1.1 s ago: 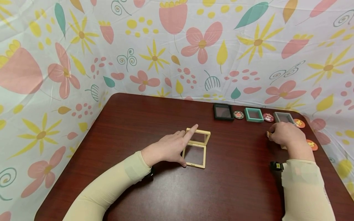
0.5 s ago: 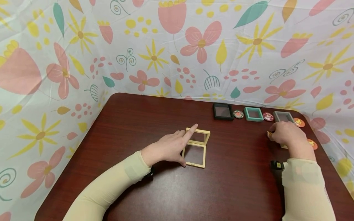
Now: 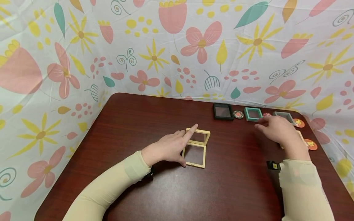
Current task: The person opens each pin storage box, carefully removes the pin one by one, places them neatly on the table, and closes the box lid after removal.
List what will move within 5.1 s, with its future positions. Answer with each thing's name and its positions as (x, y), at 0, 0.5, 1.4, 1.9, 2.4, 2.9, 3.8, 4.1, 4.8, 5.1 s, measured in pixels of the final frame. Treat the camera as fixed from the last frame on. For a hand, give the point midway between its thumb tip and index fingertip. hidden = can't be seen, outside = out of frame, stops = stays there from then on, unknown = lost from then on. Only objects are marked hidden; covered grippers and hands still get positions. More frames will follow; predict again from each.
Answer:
left hand: (198, 146) (198, 146) (198, 146) (199, 146) (199, 147) (199, 147) (196, 150) (195, 151) (194, 158) (194, 157)
right hand: (263, 124) (236, 122) (214, 132) (211, 134) (211, 137) (209, 141) (207, 148) (207, 151) (206, 155) (205, 155)

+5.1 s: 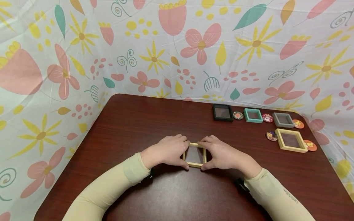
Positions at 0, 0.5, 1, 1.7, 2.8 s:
small yellow pin box: (195, 155) (194, 155) (194, 155) (196, 154) (243, 133)
left hand: (193, 158) (193, 159) (193, 160) (196, 157) (239, 143)
right hand: (205, 156) (205, 157) (204, 157) (205, 155) (252, 134)

